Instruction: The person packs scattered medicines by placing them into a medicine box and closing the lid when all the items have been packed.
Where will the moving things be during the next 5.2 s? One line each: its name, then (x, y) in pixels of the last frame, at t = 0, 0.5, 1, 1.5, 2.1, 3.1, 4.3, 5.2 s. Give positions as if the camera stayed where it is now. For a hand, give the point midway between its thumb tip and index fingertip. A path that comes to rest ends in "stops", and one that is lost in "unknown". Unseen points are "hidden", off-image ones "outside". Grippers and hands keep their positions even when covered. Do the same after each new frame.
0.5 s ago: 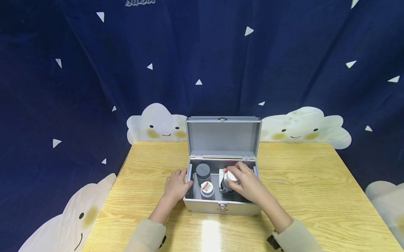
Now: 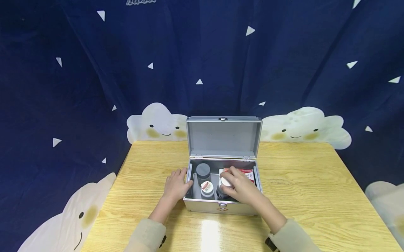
right hand: (222, 182) (220, 184) (219, 189) (218, 193) (220, 195) (223, 183) (263, 115) (257, 118)

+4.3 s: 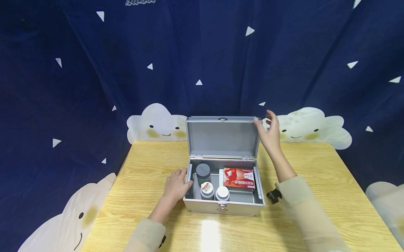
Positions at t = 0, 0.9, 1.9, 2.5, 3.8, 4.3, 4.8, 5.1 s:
silver medicine box's hinged lid: (223, 137) (224, 137) (223, 138) (224, 144) (223, 162) (223, 169) (223, 175) (223, 176)
left hand: (191, 174) (191, 174) (191, 174) (191, 173) (191, 164) (191, 176) (190, 186) (191, 188)
right hand: (263, 115) (257, 118) (259, 123) (263, 136) (264, 168) (264, 185) (261, 194) (260, 196)

